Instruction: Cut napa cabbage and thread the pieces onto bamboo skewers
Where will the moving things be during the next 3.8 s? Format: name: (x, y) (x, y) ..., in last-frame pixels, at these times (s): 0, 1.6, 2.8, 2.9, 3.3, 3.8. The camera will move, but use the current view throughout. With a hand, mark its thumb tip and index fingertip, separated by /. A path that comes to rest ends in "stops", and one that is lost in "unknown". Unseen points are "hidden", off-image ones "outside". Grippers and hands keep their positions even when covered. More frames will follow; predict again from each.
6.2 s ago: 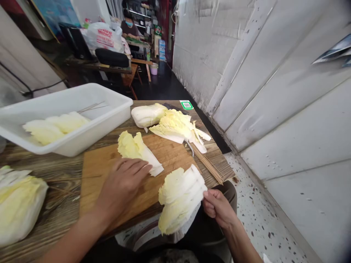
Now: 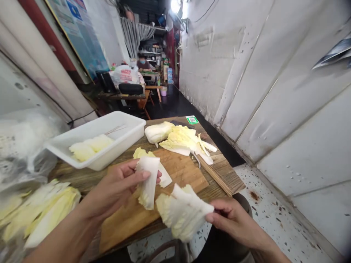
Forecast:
bamboo skewer with cabbage leaves: (184, 210) (174, 212) hidden hidden (186, 244) (178, 243)
short napa cabbage piece: (148, 180) (143, 193) (153, 262) outside outside (153, 260)
left hand: (153, 171)/(157, 168) (149, 196)/(149, 194) unknown
right hand: (204, 215)/(213, 226) (193, 215)/(206, 222) unknown

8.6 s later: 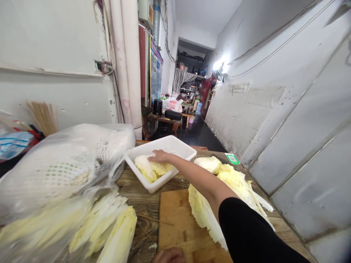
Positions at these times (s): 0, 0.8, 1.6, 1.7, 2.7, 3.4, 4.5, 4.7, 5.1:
narrow napa cabbage leaf: (207, 216) (207, 216) (207, 216) (207, 216) (203, 216) (201, 206) (193, 214) stops
long ragged cabbage leaf: hidden hidden hidden hidden (223, 240) (215, 219) (215, 212) stops
bundle of bamboo skewers: hidden hidden (266, 234) (266, 234) (284, 250) (278, 243) outside outside outside
right hand: (149, 156)/(153, 150) (179, 176)/(182, 177) (279, 258)/(277, 259) (279, 257)/(277, 259) outside outside outside outside outside

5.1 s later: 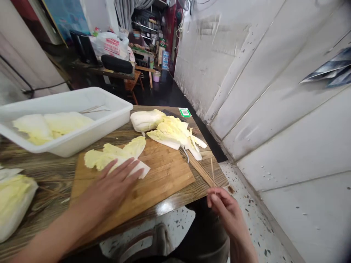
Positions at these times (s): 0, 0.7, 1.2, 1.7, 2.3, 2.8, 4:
narrow napa cabbage leaf: (115, 162) (122, 159) (114, 145) (120, 196) (118, 213) (119, 215) (125, 216)
single bamboo skewer: (214, 186) (184, 190) (185, 189) (164, 199) (175, 207) (176, 208) (178, 212)
left hand: (127, 184)/(146, 173) (128, 169)/(140, 164) (103, 144)/(108, 141) (120, 178)/(121, 176) (120, 206)/(127, 196) (122, 208)/(130, 198) (131, 221)/(135, 215)
right hand: (212, 194)/(206, 192) (177, 187)/(174, 187) (180, 186)/(174, 184) (159, 199)/(148, 192) (173, 209)/(160, 203) (175, 210)/(160, 206) (176, 220)/(162, 213)

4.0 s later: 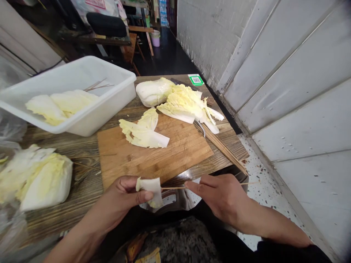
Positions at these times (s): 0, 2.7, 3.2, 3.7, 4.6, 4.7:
narrow napa cabbage leaf: (151, 191) hidden (168, 218) (167, 213) (158, 234) (158, 236)
single bamboo skewer: (202, 186) (227, 224) (223, 211) (207, 207) (191, 238) (192, 239)
right hand: (201, 193)/(186, 187) (201, 233)/(192, 227) (206, 221)/(196, 220) (198, 213)/(198, 222) (199, 248)/(177, 235) (199, 251)/(179, 236)

